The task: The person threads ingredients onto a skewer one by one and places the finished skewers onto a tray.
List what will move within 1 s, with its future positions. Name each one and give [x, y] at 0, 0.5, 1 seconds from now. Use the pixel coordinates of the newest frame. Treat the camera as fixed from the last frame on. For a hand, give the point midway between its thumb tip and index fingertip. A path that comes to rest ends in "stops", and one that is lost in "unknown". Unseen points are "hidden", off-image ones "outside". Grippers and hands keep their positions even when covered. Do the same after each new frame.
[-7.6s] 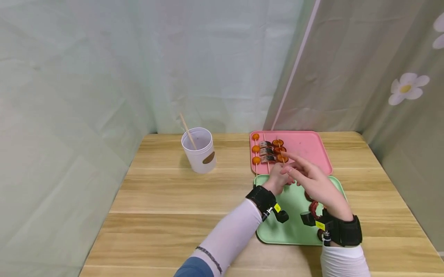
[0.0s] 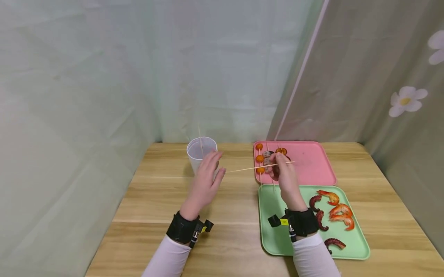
left hand: [215, 160] [221, 178] [218, 177]
right hand: [266, 157] [256, 162] [269, 157]

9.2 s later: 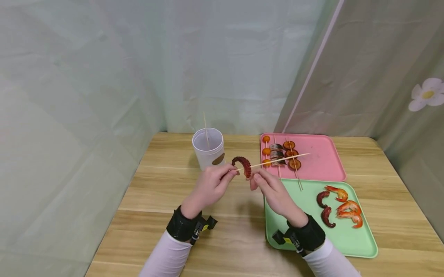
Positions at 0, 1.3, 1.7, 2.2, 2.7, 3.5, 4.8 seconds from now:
wooden skewer: [269, 162] [265, 158] [265, 157] [265, 157] [264, 157] [262, 155] [260, 153]
dark red octopus tentacle: [243, 162] [239, 159] [239, 159] [239, 159] [239, 159] [236, 157] [234, 156]
dark red octopus tentacle: [325, 217] [325, 217] [325, 217] [325, 217] [323, 216] [321, 215] [319, 210]
left hand: [229, 174] [224, 171] [224, 170] [225, 170] [224, 170] [222, 169] [220, 168]
right hand: [245, 177] [300, 175] [313, 188] [321, 210] [315, 210] [315, 212] [317, 213]

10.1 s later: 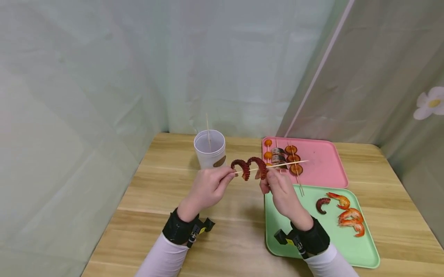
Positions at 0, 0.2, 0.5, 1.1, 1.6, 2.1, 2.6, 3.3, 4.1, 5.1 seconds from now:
wooden skewer: [269, 167] [268, 165] [265, 163] [264, 161] [263, 160] [262, 160] [262, 160] [262, 160] [263, 159] [269, 166]
dark red octopus tentacle: [320, 203] [320, 203] [320, 203] [320, 203] [320, 203] [326, 208] [324, 208] [329, 201] [325, 178] [335, 165]
left hand: [227, 176] [226, 175] [225, 174] [221, 172] [221, 171] [221, 171] [221, 171] [220, 171] [220, 170] [226, 175]
right hand: [258, 178] [260, 177] [261, 173] [291, 177] [319, 196] [316, 203] [315, 207] [315, 206] [317, 181] [320, 162]

